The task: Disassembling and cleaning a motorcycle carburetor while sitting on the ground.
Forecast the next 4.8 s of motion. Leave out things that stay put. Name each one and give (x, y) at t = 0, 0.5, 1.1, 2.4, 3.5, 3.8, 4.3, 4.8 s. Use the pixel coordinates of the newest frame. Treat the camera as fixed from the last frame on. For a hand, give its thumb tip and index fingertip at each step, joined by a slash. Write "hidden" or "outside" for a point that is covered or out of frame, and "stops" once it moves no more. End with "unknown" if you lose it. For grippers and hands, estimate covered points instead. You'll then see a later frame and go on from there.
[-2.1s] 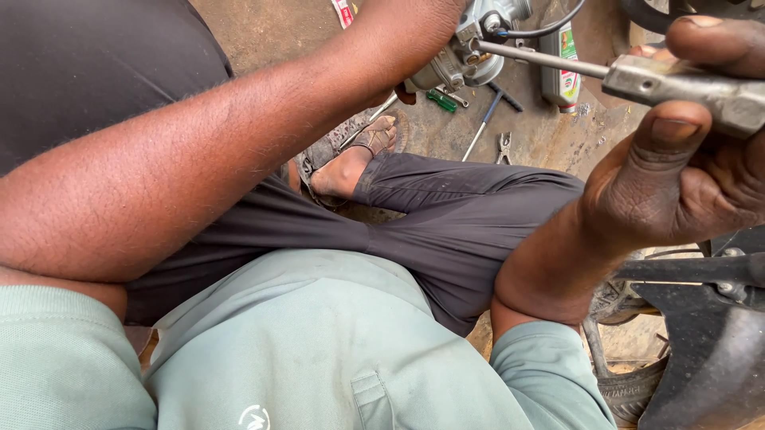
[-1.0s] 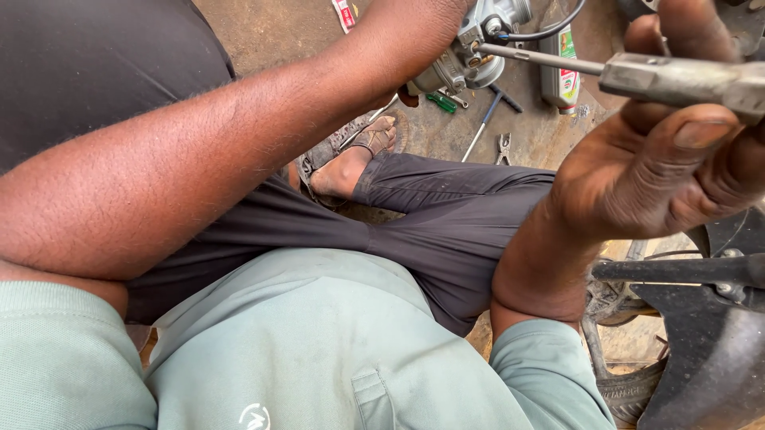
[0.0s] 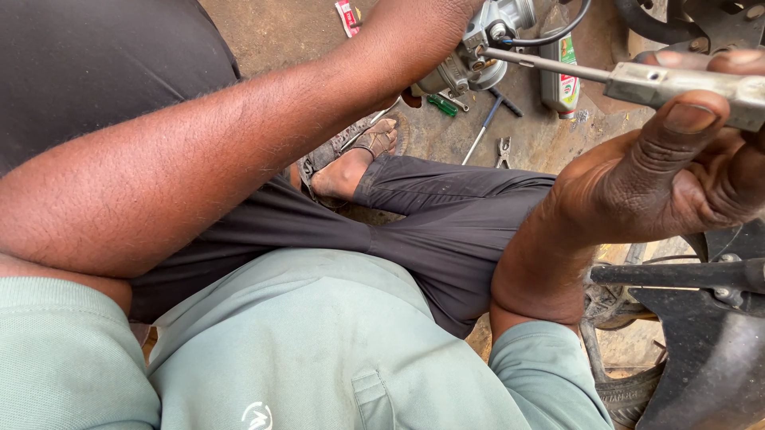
silver carburetor with black hose: (476, 49) (477, 49) (477, 48) (476, 50) (477, 52) (477, 55) (455, 13) outside
screwdriver with metal hex socket handle: (651, 84) (649, 78) (650, 68) (648, 81) (649, 87) (646, 89) (633, 42) (623, 33)
left hand: outside/(466, 28) outside/(461, 37) outside/(461, 37) outside/(460, 25) outside/(468, 20) outside/(474, 18) outside/(465, 0) outside
right hand: (689, 115)/(723, 98) (711, 112)/outside (715, 107)/(759, 75) (713, 117)/(746, 107) (707, 121)/(756, 92) (708, 121)/outside (619, 75)/(751, 53) (612, 67)/(687, 57)

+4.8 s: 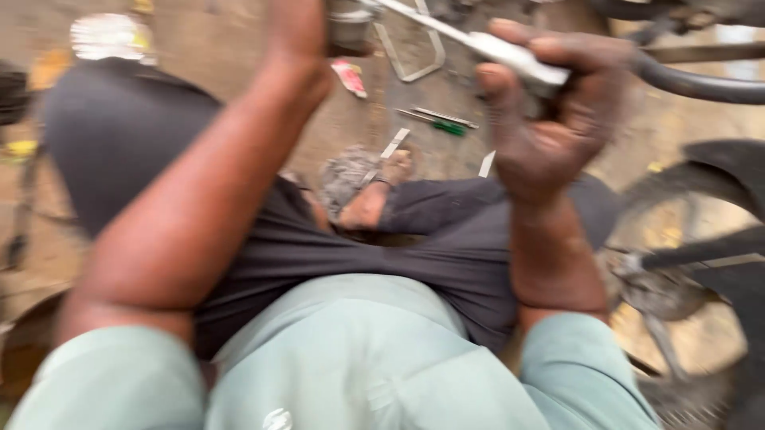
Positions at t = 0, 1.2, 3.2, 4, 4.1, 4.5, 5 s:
silver carburetor with black hose: (350, 18) hidden (360, 6) (372, 39) (370, 41) stops
screwdriver with metal hex socket handle: (490, 45) (472, 57) (437, 87) (498, 46) (487, 55) (506, 54) (526, 65)
right hand: (493, 71)/(547, 46) (456, 63)/(474, 43) (420, 92)/(413, 74) (476, 61)/(521, 35) (488, 48)/(513, 36) (490, 77)/(542, 15) (498, 65)/(515, 34)

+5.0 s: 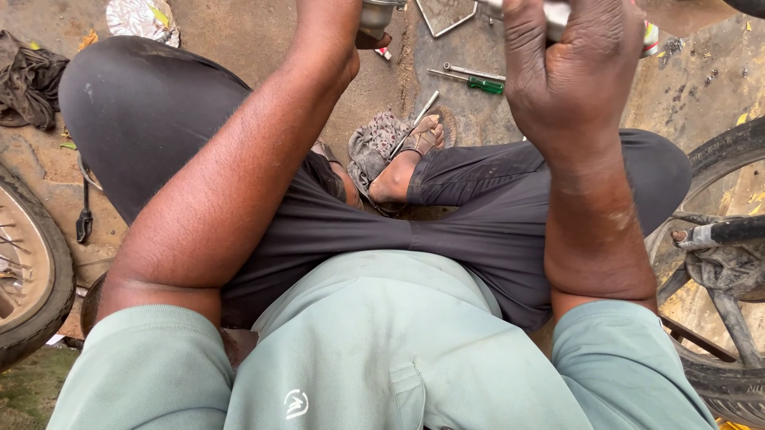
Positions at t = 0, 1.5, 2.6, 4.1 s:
screwdriver with metal hex socket handle: (544, 12) (543, 13) (527, 6) (554, 17)
right hand: (510, 17)/outside (514, 13)/outside (504, 27)/outside outside

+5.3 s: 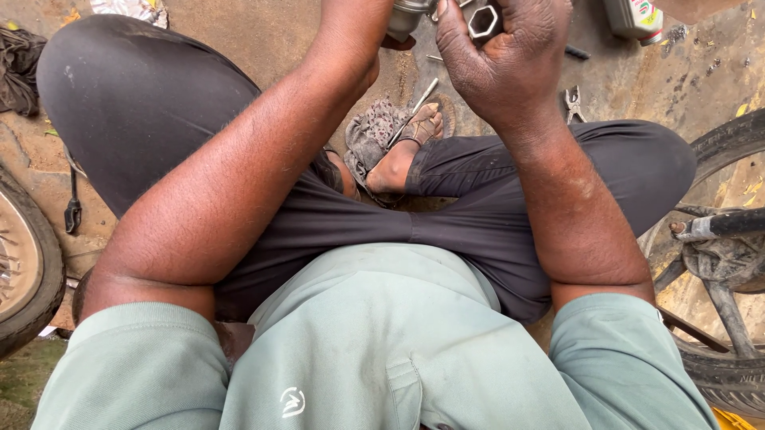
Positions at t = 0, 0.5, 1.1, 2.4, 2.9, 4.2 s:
silver carburetor with black hose: (408, 14) (411, 17) (419, 20) (357, 70) (343, 106) hidden
screwdriver with metal hex socket handle: (483, 21) (522, 24) (525, 27) (520, 11) outside (568, 10)
small brass screw with spring: hidden (484, 4) outside hidden outside outside
left hand: outside outside outside (366, 67)/(352, 77) (348, 102)/(329, 96) outside
right hand: (446, 3)/outside (477, 0)/(488, 13) (477, 7)/(494, 6) (468, 4)/(481, 7) outside outside

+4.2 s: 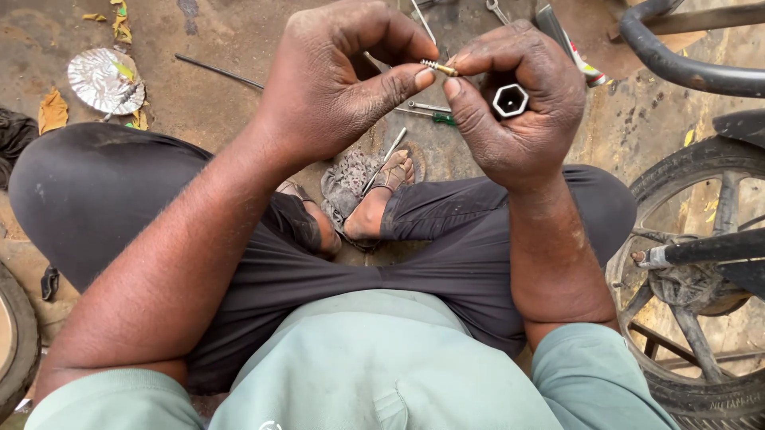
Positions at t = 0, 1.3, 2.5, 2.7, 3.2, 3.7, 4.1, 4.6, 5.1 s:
screwdriver with metal hex socket handle: (509, 100) (465, 132) (422, 156) (425, 153) (436, 142) (457, 120) (460, 112) (457, 104) (463, 99)
small brass screw with spring: (440, 67) (448, 70) hidden hidden hidden hidden (428, 115) (431, 106) (434, 102)
grey patterned rag: (348, 184) (348, 184) (348, 184) (324, 212) (291, 263) (345, 375) (363, 252) (326, 221) (333, 219)
left hand: (431, 79)/(425, 56) (444, 75)/(435, 58) (330, 52)/(344, 63) (323, 17)/(340, 25) (314, 8)/(316, 13) (447, 124)/(432, 108) (426, 132)/(424, 117) (426, 92)/(427, 92) (430, 105)/(421, 100)
right hand: (450, 78)/(467, 69) (474, 68)/(456, 81) (369, 169)/(371, 167) (352, 214)/(358, 207) (348, 214)/(349, 205) (437, 142)/(428, 123) (434, 134)/(440, 138) (432, 124)/(435, 119) (438, 108)/(434, 101)

